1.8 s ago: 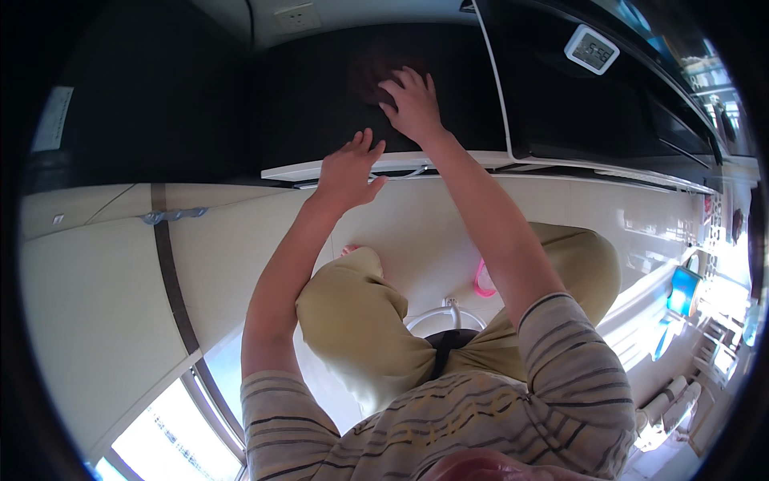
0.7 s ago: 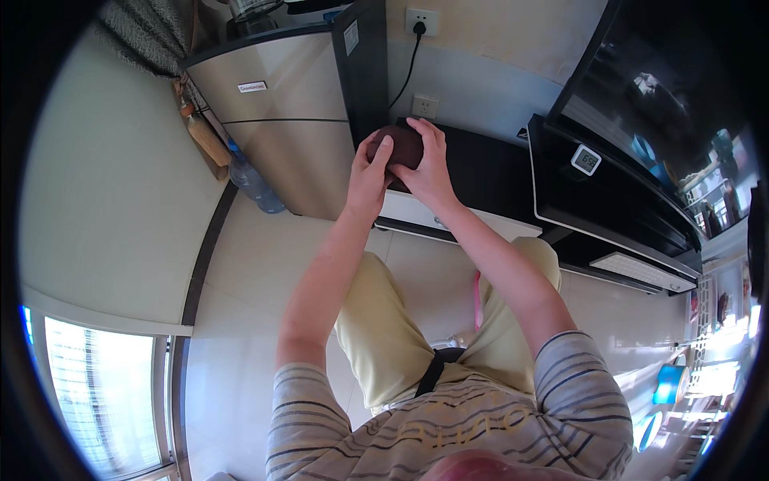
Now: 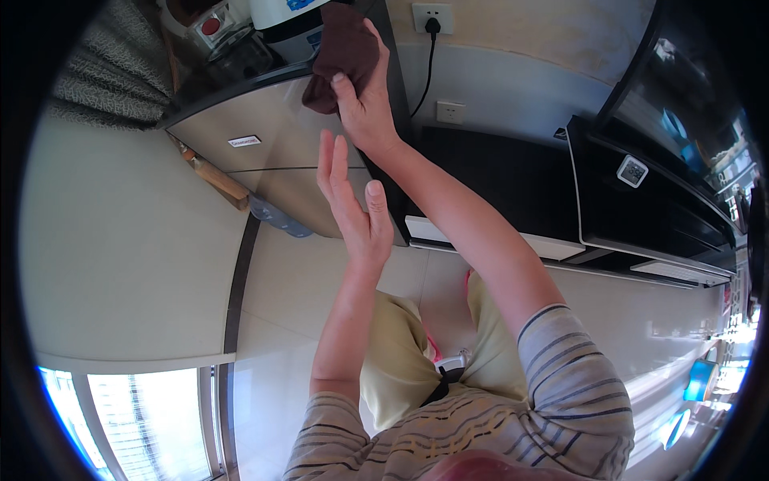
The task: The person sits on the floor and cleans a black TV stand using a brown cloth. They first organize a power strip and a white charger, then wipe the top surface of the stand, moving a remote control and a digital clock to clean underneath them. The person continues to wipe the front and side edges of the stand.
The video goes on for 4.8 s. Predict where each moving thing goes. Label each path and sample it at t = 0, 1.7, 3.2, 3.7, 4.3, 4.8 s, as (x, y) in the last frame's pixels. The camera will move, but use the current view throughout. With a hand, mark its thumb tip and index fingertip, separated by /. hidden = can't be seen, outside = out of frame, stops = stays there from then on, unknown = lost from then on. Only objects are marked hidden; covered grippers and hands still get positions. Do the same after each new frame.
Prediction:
brown cloth: (340, 54) (415, 126) (278, 185) (257, 108) (342, 144) (419, 160)
left hand: (378, 183)/(339, 138) (411, 173)/(381, 133) (289, 179)/(274, 168) (281, 121)/(252, 105) (375, 155)/(344, 136) (388, 147)/(345, 115)
right hand: (333, 72)/(362, 25) (406, 136)/(418, 125) (337, 198)/(337, 150) (370, 165)/(387, 117) (394, 156)/(402, 125) (449, 135)/(416, 125)

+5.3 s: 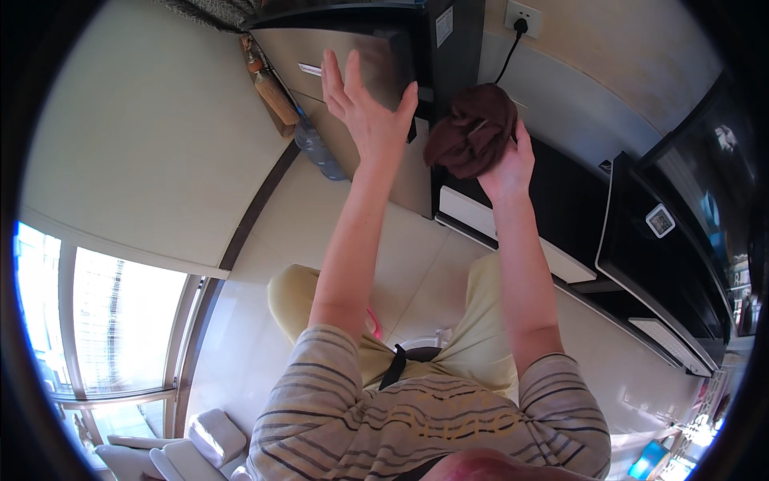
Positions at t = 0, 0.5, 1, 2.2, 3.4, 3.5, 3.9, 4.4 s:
brown cloth: (472, 130) (211, 149) (166, 185) (220, 157) (364, 54) (419, 66) (277, 52) (345, 45)
water dispenser upper door with logo: (330, 70) (234, 93) (228, 114) (225, 133) (228, 127) stops
left hand: (407, 88)/(352, 58) (268, 186)/(234, 172) (210, 198)/(192, 189) (204, 197)/(190, 185) (384, 69)/(376, 47) (414, 79)/(411, 54) (287, 45)/(265, 52) (363, 57)/(346, 37)
right hand: (518, 120)/(488, 102) (250, 153)/(225, 121) (190, 178)/(159, 169) (230, 184)/(227, 164) (426, 120)/(428, 90) (431, 118)/(435, 89) (425, 123)/(426, 93) (436, 118)/(440, 89)

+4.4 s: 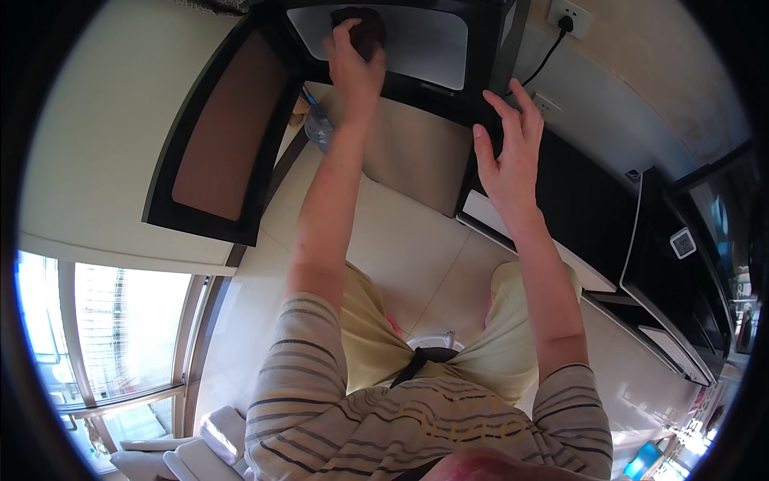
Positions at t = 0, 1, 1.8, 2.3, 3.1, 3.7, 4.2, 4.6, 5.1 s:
brown cloth: (361, 30) (300, 210) (405, 178) (433, 163) (436, 140) (363, 123) (399, 190) (408, 189) (433, 154)
water dispenser upper door with logo: (226, 130) (226, 130) (354, 76) (389, 81) stops
left hand: (382, 45)/(362, 21) (298, 209)/(266, 208) (427, 183)/(390, 135) (438, 171)/(417, 126) (466, 148)/(438, 122) (393, 118)/(364, 108) (389, 184)/(383, 189) (419, 184)/(402, 188) (473, 169)/(436, 148)
right hand: (476, 128)/(485, 96) (467, 137)/(483, 103) (426, 156)/(450, 108) (461, 113)/(481, 88) (482, 140)/(494, 125) (456, 201)/(478, 179) (460, 199)/(479, 184) (465, 211)/(471, 208) (500, 187)/(501, 173)

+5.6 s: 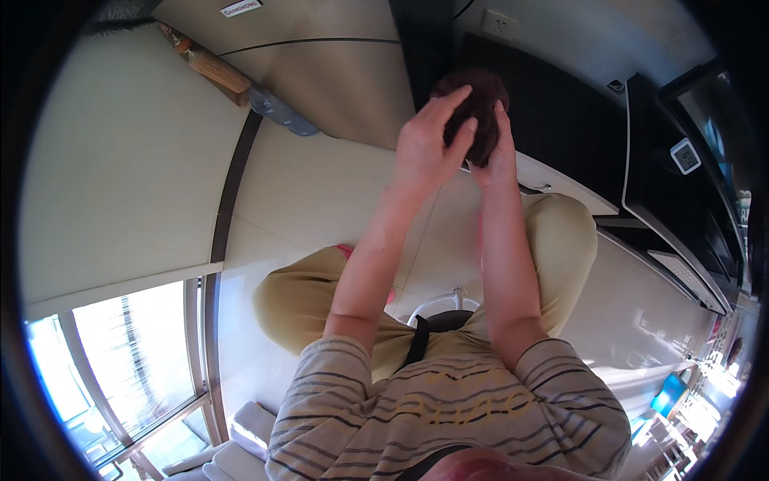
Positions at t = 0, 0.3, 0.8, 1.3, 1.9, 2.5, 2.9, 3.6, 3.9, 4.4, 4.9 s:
brown cloth: (472, 108) (483, 109) (413, 94) (325, 180) (213, 126) (296, 134) (337, 169) (287, 170) (422, 66) (451, 99) (471, 103)
water dispenser lower door: (336, 90) (328, 89) (306, 85) (276, 152) (255, 181) (247, 191) (247, 188) (265, 154) (296, 123) (318, 106) (326, 94)
left hand: (461, 124)/(460, 90) (395, 57)/(358, 63) (376, 92)/(341, 87) (280, 204)/(243, 192) (213, 235)/(194, 236) (235, 244)/(227, 240) (233, 243)/(233, 238) (289, 214)/(274, 219) (361, 167)/(319, 170) (410, 103)/(343, 86) (420, 82)/(357, 63)
right hand: (501, 103)/(475, 89) (504, 98)/(493, 86) (399, 117)/(436, 74) (336, 197)/(340, 162) (219, 124)/(207, 100) (284, 129)/(296, 108) (323, 188)/(332, 171) (280, 164)/(288, 141) (409, 97)/(422, 76) (454, 80)/(453, 67) (477, 71)/(473, 63)

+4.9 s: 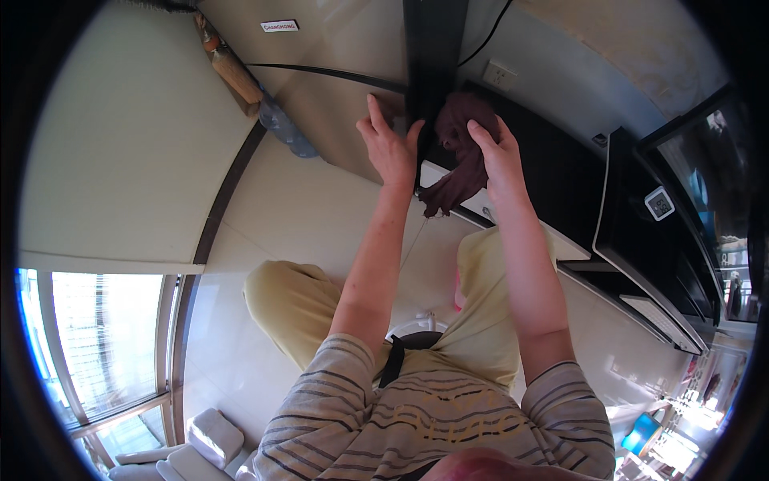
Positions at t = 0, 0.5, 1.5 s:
brown cloth: (461, 147) (438, 150) (233, 129)
left hand: (420, 123)/(368, 97) (415, 144)/(376, 110) (201, 156)/(237, 100)
right hand: (470, 119)/(469, 111) (439, 129)/(447, 117) (285, 159)/(274, 127)

